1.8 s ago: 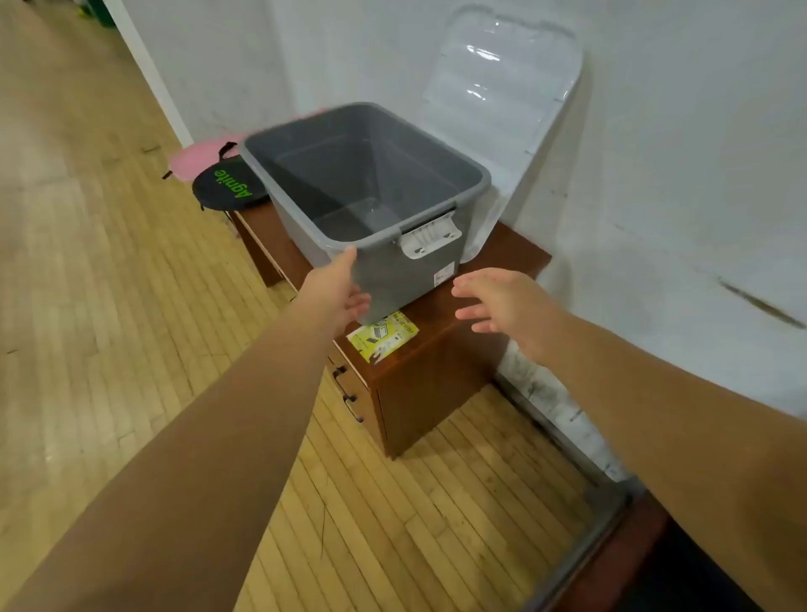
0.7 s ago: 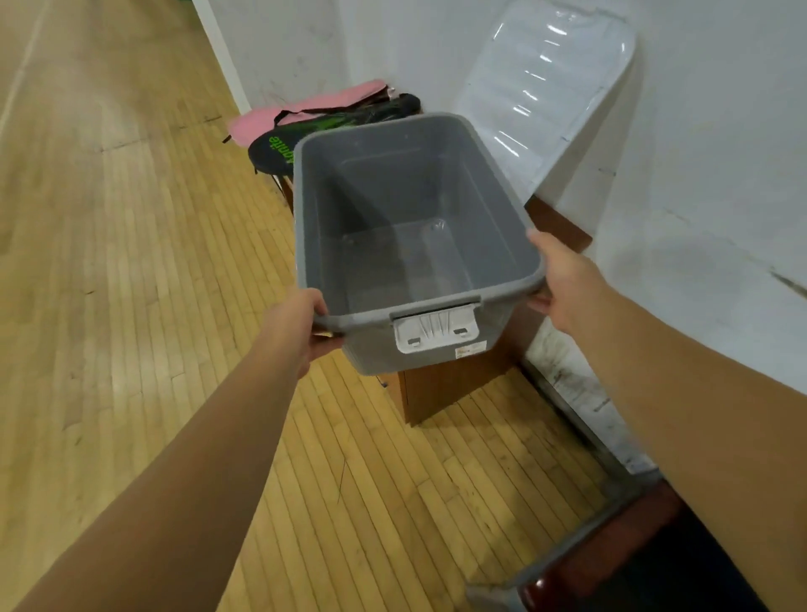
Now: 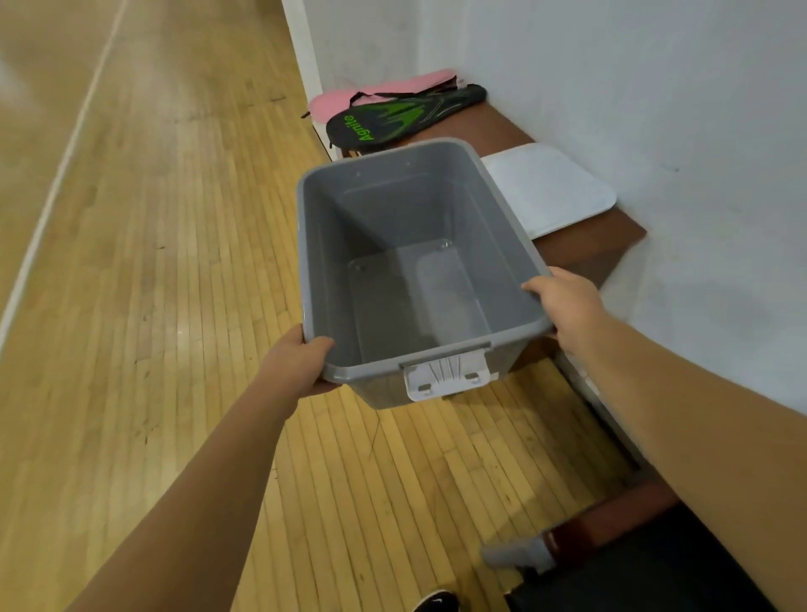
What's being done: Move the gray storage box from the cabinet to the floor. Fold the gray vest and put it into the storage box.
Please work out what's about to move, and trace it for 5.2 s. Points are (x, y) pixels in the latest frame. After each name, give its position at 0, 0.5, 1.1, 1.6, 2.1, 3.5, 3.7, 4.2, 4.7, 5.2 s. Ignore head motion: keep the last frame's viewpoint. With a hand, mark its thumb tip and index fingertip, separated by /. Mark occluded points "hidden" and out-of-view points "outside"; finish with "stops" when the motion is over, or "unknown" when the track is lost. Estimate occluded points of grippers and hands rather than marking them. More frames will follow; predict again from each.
gray plastic storage box: (419, 271) (344, 322) (327, 442) (352, 488) (362, 507) (429, 593) stops
left hand: (331, 343)/(323, 336) (253, 387)/(247, 397) (269, 526)/(273, 507) (314, 569)/(312, 550) (318, 592)/(316, 565) (349, 589)/(338, 559) (407, 600)/(407, 573) outside outside outside
right hand: (523, 283)/(524, 276) (458, 326)/(459, 314) (406, 436)/(409, 428) (428, 501)/(428, 492) (429, 531)/(429, 520) (453, 566)/(455, 555) (485, 608)/(486, 595) outside outside outside

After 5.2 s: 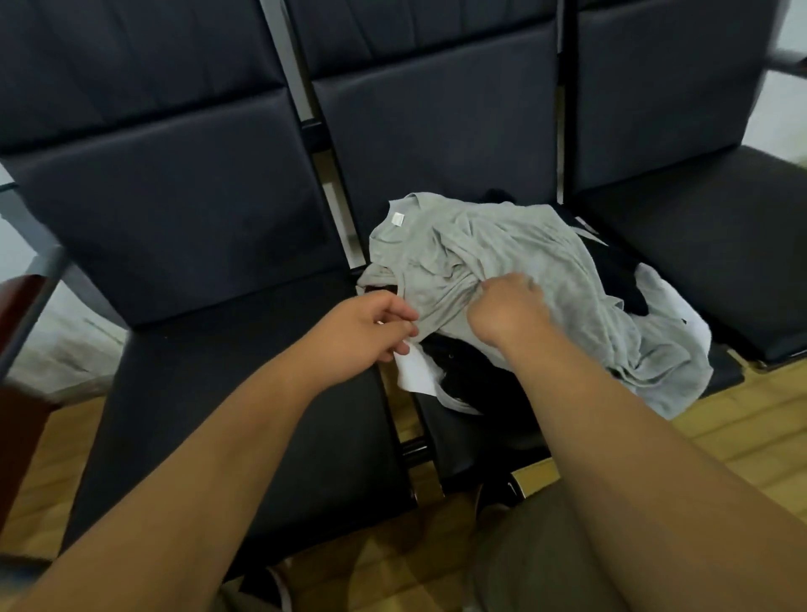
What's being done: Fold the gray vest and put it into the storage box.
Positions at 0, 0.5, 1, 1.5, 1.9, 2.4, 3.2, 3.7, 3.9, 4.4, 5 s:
gray vest: (530, 278) (474, 300) (275, 457) (153, 521) (196, 476) (178, 532) (195, 525) (220, 490) (250, 467) (255, 481) (181, 497)
left hand: (409, 326)/(417, 319) (379, 337)/(376, 281) (246, 363)/(259, 372) (35, 414)/(48, 422) (102, 443)/(92, 460) (173, 427)/(180, 427) (159, 380)/(172, 411) (213, 471)/(208, 435) (197, 506)/(206, 489) (177, 459)/(176, 464) outside
right hand: (482, 302)/(494, 289) (414, 309)/(401, 291) (329, 403)/(317, 359) (242, 361)/(238, 379) (266, 291)/(267, 300) (182, 437)/(173, 409) (167, 452)/(164, 394) (230, 328)/(226, 345) (291, 285)/(297, 323) (395, 296)/(410, 323) (418, 251)/(395, 267)

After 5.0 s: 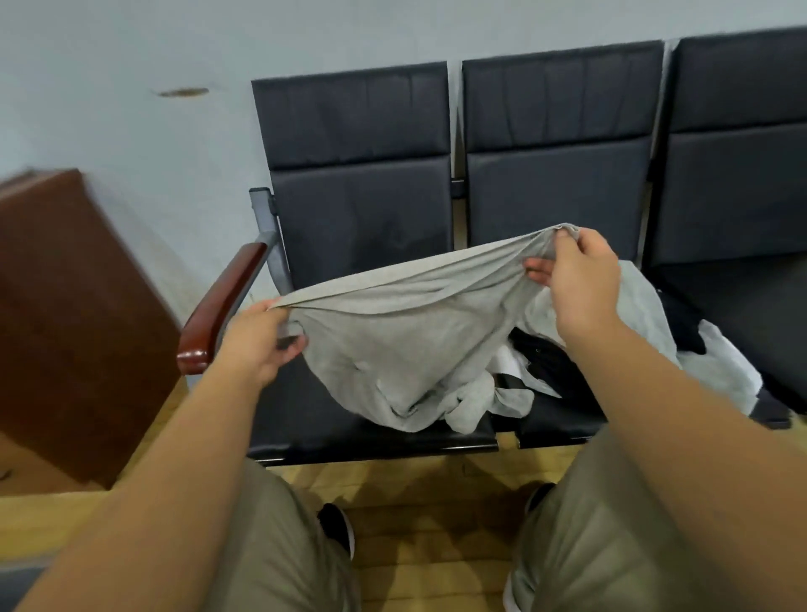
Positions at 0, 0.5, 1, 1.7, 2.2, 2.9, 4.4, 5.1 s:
gray vest: (416, 334) (409, 237) (362, 256) (377, 361) (382, 363) (386, 387) (400, 380) (399, 376)
left hand: (292, 311)/(297, 302) (136, 52)/(143, 40) outside (227, 256)/(232, 266) (277, 273)/(280, 284) (305, 303)/(294, 303) (361, 297)/(362, 295) (363, 292)/(363, 289)
right hand: (564, 235)/(549, 243) outside outside (482, 204)/(477, 213) (454, 252)/(455, 253) (444, 283)/(449, 279) (429, 279)/(429, 280) (427, 274)/(435, 279)

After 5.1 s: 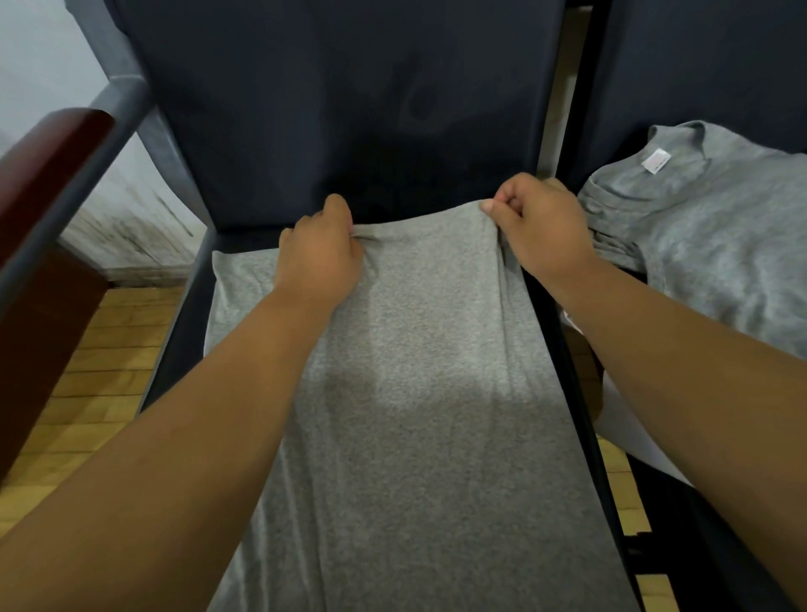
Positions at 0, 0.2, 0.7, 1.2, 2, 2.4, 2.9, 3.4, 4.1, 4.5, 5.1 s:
gray vest: (416, 416) (417, 413) (406, 433) (388, 501) (368, 563) (369, 609) (370, 527) (377, 544) outside outside (375, 415)
left hand: (344, 236)/(345, 232) (338, 243)/(349, 231) (313, 261)/(317, 228) (183, 571)/(160, 536) outside outside outside outside outside outside (250, 337)/(283, 333)
right hand: (485, 201)/(499, 211) (481, 205)/(494, 211) (500, 226)/(501, 219) (577, 501)/(598, 442) (611, 610)/(625, 587) outside outside outside outside outside (444, 337)/(438, 333)

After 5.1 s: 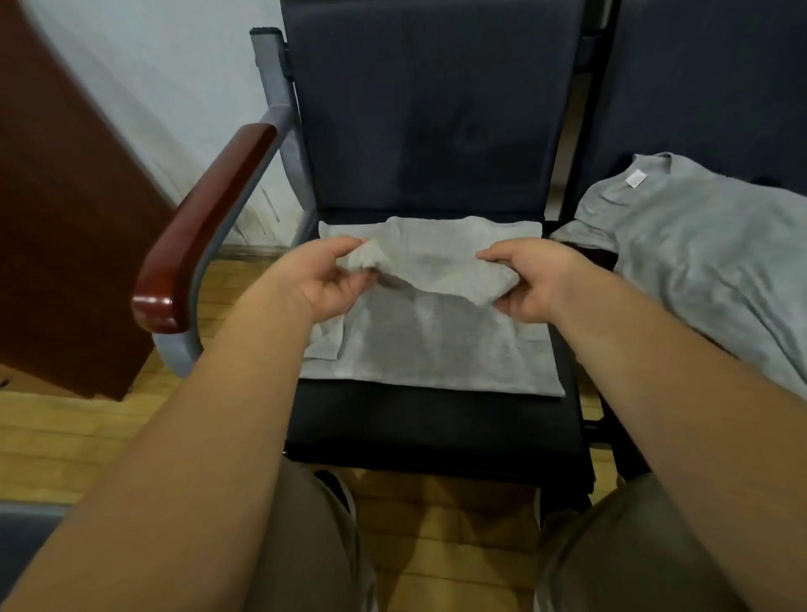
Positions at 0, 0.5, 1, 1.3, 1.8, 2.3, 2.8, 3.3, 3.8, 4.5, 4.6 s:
gray vest: (431, 303) (429, 304) (429, 304) (423, 306) (425, 312) (433, 345) (433, 345) (434, 341) (408, 346) (408, 346) (403, 352)
left hand: (372, 246)/(384, 252) (370, 246)/(371, 257) (319, 329)/(310, 327) (297, 303)/(290, 307) (300, 370)/(285, 361) (295, 388)/(278, 382) (393, 306)/(406, 288) (364, 287)/(359, 270) (296, 352)/(273, 341) (301, 383)/(278, 383) (307, 384)/(281, 380)
right hand: (475, 259)/(472, 261) (480, 261)/(473, 264) (520, 322)/(532, 328) (531, 313)/(547, 300) (556, 376)/(564, 351) (563, 399)/(582, 406) (476, 319)/(488, 326) (453, 293)/(458, 300) (381, 289)/(381, 301) (302, 278)/(293, 278) (305, 276)/(300, 272)

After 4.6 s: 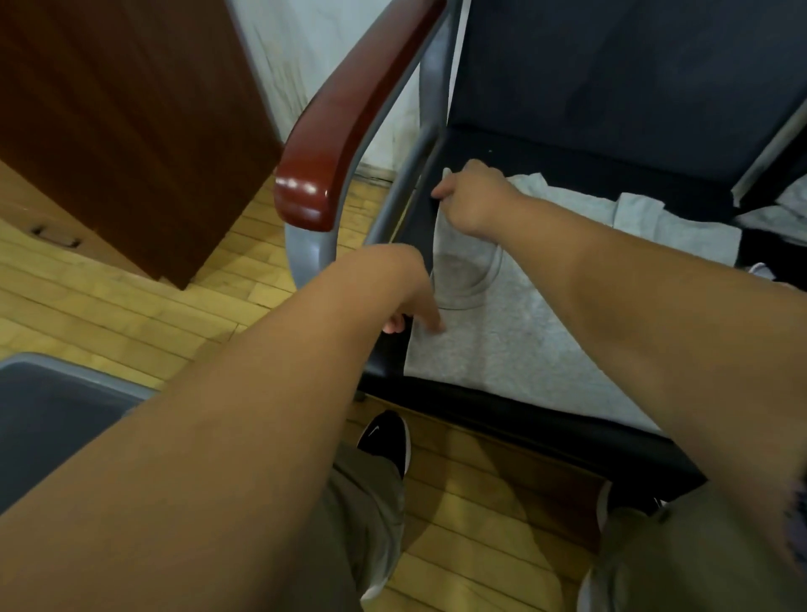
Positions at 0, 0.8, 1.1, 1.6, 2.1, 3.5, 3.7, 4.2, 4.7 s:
gray vest: (536, 315) (616, 326) (620, 321) (603, 296) (609, 297) (585, 304) (585, 304) (592, 315) (660, 351)
left hand: (442, 327)/(410, 315) (573, 332)/(561, 307) (611, 356)/(597, 313) (733, 399)/(716, 346) (769, 466)/(760, 430) (549, 388)/(548, 395) (538, 372)/(519, 368) (555, 415)/(523, 381) (652, 360)/(648, 341)
right hand: (448, 199)/(434, 193) (603, 148)/(583, 146) (609, 189)/(604, 194) (752, 213)/(715, 213) (741, 254)/(717, 238) (619, 186)/(596, 164) (632, 230)/(613, 235) (604, 415)/(617, 410) (754, 350)/(728, 308)

